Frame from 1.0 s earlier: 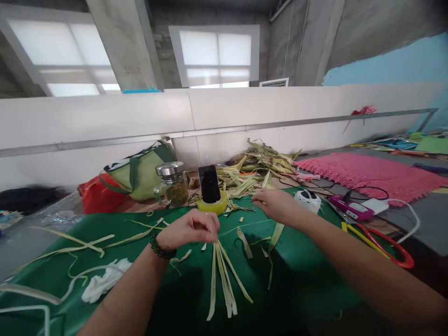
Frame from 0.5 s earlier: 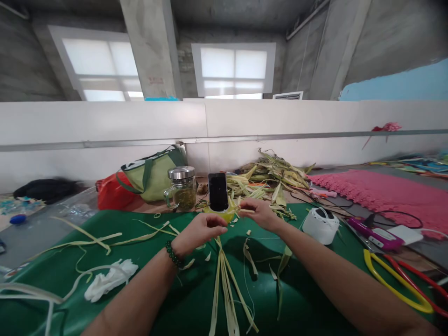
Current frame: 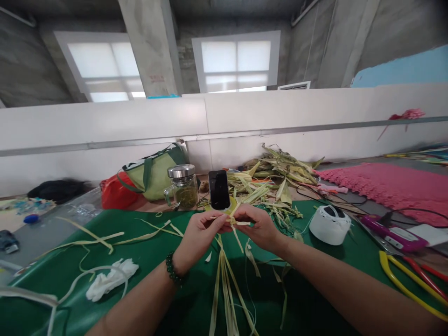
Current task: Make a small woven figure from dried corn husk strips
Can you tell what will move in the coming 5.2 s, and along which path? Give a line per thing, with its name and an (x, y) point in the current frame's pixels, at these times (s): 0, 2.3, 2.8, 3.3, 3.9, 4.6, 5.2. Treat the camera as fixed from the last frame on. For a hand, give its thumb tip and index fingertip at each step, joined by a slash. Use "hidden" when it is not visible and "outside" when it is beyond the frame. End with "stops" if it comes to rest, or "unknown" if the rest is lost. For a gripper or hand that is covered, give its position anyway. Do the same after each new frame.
small woven corn husk piece: (233, 222) (222, 212) (222, 212) (220, 211) (228, 214) (225, 230) (230, 227)
left hand: (232, 216)/(233, 223) (222, 208)/(223, 210) (221, 207)/(223, 210) (219, 207)/(221, 209) (225, 208)/(226, 212) (220, 223)/(212, 233) (228, 231)/(230, 231)

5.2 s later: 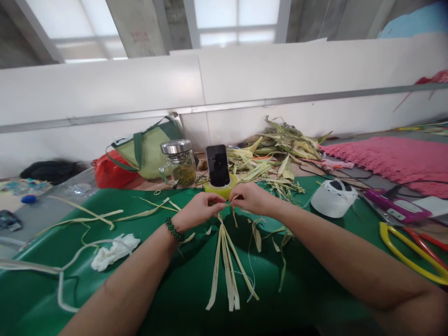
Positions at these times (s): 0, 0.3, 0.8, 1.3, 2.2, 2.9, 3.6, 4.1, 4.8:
bundle of long corn husk strips: (226, 258) (226, 258) (226, 258) (226, 258) (211, 224) (225, 202) (231, 173) (222, 190) (224, 210)
small woven corn husk piece: (230, 203) (229, 196) (227, 194) (229, 191) (249, 195) (249, 206) stops
left hand: (228, 207)/(230, 207) (234, 205)/(234, 202) (232, 200)/(230, 193) (231, 196)/(229, 190) (231, 206)/(222, 211) (217, 189)/(217, 179) (242, 199)/(241, 207) (241, 201)/(240, 202) (231, 194)/(231, 197)
right hand: (232, 204)/(230, 207) (227, 196)/(230, 195) (223, 198)/(226, 189) (227, 195)/(224, 188) (253, 188)/(246, 184) (240, 197)/(237, 202) (228, 188)/(237, 199) (234, 186)/(236, 191) (229, 185)/(234, 187)

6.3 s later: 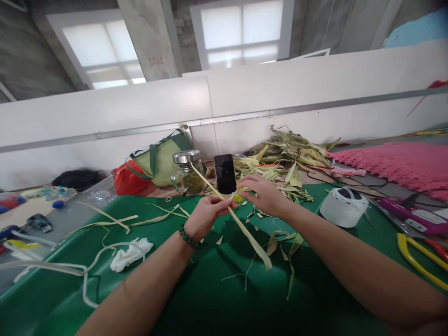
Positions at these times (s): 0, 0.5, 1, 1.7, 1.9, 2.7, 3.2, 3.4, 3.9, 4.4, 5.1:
bundle of long corn husk strips: (233, 212) (235, 203) (235, 201) (232, 201) (227, 196) (232, 201) (235, 203) (235, 204) (234, 202) (232, 204) (230, 201)
left hand: (238, 199)/(233, 202) (236, 199)/(234, 201) (235, 198)/(233, 197) (237, 199)/(232, 200) (229, 192)/(225, 194) (244, 203)/(240, 203) (245, 207)/(242, 207) (245, 206)/(241, 207) (240, 202)/(238, 204) (247, 207)/(242, 211) (236, 196)/(239, 196)
right hand: (240, 192)/(238, 193) (236, 207)/(249, 215) (238, 208)/(245, 214) (244, 190)/(245, 193) (237, 194)/(243, 194) (238, 190)/(238, 194) (235, 197)/(238, 202) (236, 193)/(239, 202) (237, 190)/(243, 201) (234, 197)/(236, 191) (235, 206)/(231, 208)

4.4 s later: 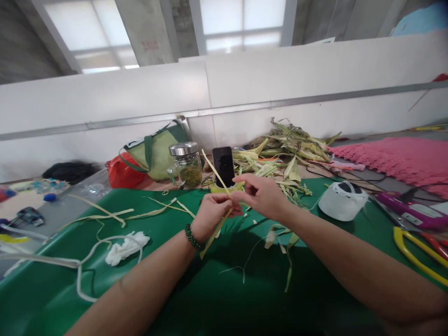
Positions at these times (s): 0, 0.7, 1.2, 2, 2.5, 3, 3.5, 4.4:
bundle of long corn husk strips: (230, 198) (228, 194) (228, 193) (228, 192) (223, 190) stops
left hand: (245, 200)/(240, 205) (234, 189)/(237, 190) (233, 192)/(236, 189) (234, 190)/(234, 188) (231, 186)/(229, 185) stops
right hand: (232, 190)/(234, 184) (234, 200)/(229, 202) (236, 197)/(228, 197) (239, 199)/(230, 196) (238, 198)/(230, 202) (241, 187)/(236, 191) (242, 185)/(241, 188) (232, 194)/(238, 200)

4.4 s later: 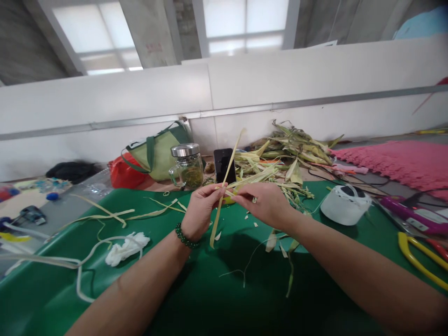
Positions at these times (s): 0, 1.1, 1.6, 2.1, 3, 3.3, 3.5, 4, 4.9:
bundle of long corn husk strips: (225, 189) (212, 183) (219, 187) (234, 197) (230, 203) (226, 205) (225, 204) (230, 203) (231, 200)
left hand: (231, 188)/(229, 187) (218, 180)/(217, 179) (224, 184)/(222, 184) (242, 198)/(241, 197) (239, 196)/(240, 193) (239, 194)/(236, 188) (238, 194)/(234, 188) (239, 194)/(239, 193) (242, 196)/(241, 196)
right hand: (233, 196)/(240, 202) (264, 203)/(254, 196) (263, 163)/(262, 169) (238, 187)/(235, 190) (235, 204)/(229, 205) (233, 205)/(226, 207) (233, 201)/(225, 197) (235, 198)/(227, 196) (238, 191)/(238, 195)

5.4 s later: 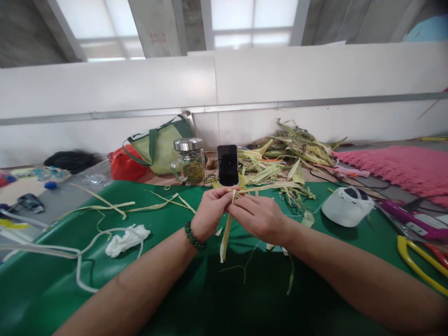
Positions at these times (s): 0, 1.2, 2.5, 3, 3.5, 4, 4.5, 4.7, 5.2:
left hand: (244, 192)/(244, 188) (245, 192)/(244, 192) (247, 199)/(245, 195) (249, 200)/(240, 199) (248, 200)/(245, 197) (239, 189)/(235, 187) stops
right hand: (234, 210)/(231, 213) (241, 188)/(243, 189) (242, 197)/(241, 198) (240, 194)/(246, 202) (239, 193)/(244, 200) (249, 179)/(251, 185) (249, 178)/(247, 183) (249, 179)/(244, 184) (250, 187)/(242, 193)

